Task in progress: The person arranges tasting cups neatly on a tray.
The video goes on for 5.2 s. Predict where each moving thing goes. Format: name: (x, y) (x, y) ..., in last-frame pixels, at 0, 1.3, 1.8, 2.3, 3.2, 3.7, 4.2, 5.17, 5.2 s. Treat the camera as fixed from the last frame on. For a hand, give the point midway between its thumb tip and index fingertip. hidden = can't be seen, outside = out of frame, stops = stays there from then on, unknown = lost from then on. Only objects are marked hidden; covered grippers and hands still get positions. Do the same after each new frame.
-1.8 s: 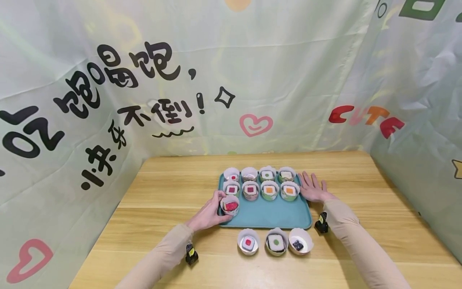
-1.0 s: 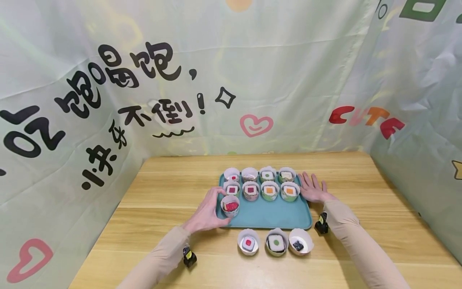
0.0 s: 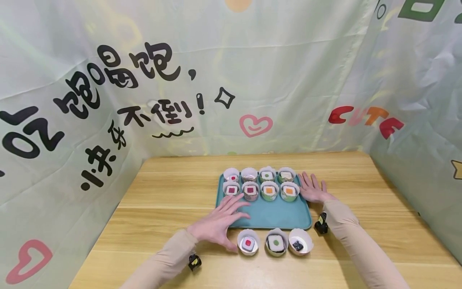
paper cup with red-centered sushi: (248, 242) (248, 242) (249, 242) (248, 235) (251, 214) (252, 211) stops
left hand: (248, 237) (254, 249) (255, 247) (256, 240) (259, 218) (261, 216) (259, 210) stops

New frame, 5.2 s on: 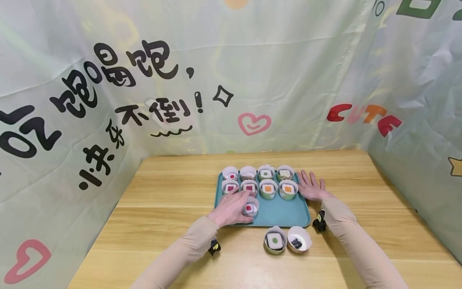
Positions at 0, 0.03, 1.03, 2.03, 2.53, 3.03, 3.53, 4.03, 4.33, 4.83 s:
left hand: (258, 209) (258, 209) (256, 203) (256, 198) (249, 190) (233, 180) (219, 178) (222, 182) (222, 182) unknown

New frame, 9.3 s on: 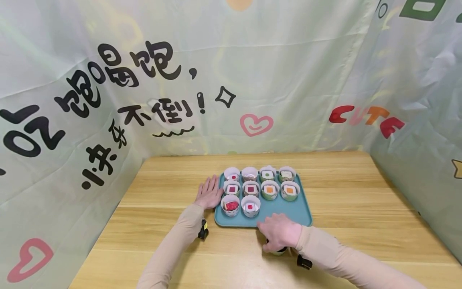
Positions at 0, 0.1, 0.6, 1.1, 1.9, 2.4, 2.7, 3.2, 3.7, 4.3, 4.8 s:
paper cup with green-centered sushi: (276, 243) (276, 243) (276, 243) (276, 241) (273, 228) (276, 219) (278, 215) (279, 210) (276, 208) (274, 208) (272, 208)
right hand: (269, 242) (269, 242) (271, 245) (271, 246) (271, 233) (274, 223) (277, 218) (279, 214) (277, 212) stops

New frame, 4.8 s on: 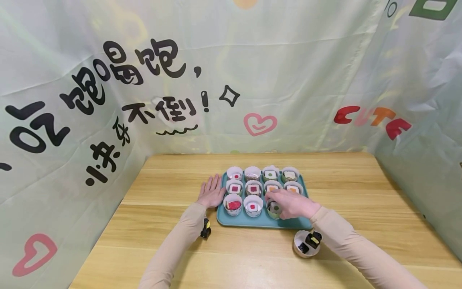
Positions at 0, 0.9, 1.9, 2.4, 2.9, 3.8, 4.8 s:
right hand: (278, 211) (277, 208) (277, 208) (276, 207) (276, 207) (284, 206) (295, 233)

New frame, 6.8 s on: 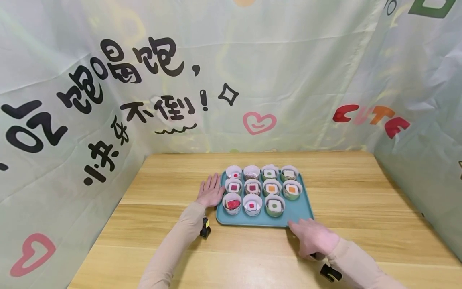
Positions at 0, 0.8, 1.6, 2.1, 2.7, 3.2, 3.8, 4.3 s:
paper cup with black sushi: (312, 246) (310, 233) (308, 216) (305, 208) (304, 204) (302, 206) (299, 208) hidden
right hand: (303, 241) (307, 238) (305, 217) (303, 207) (303, 204) (302, 208) (300, 210) unknown

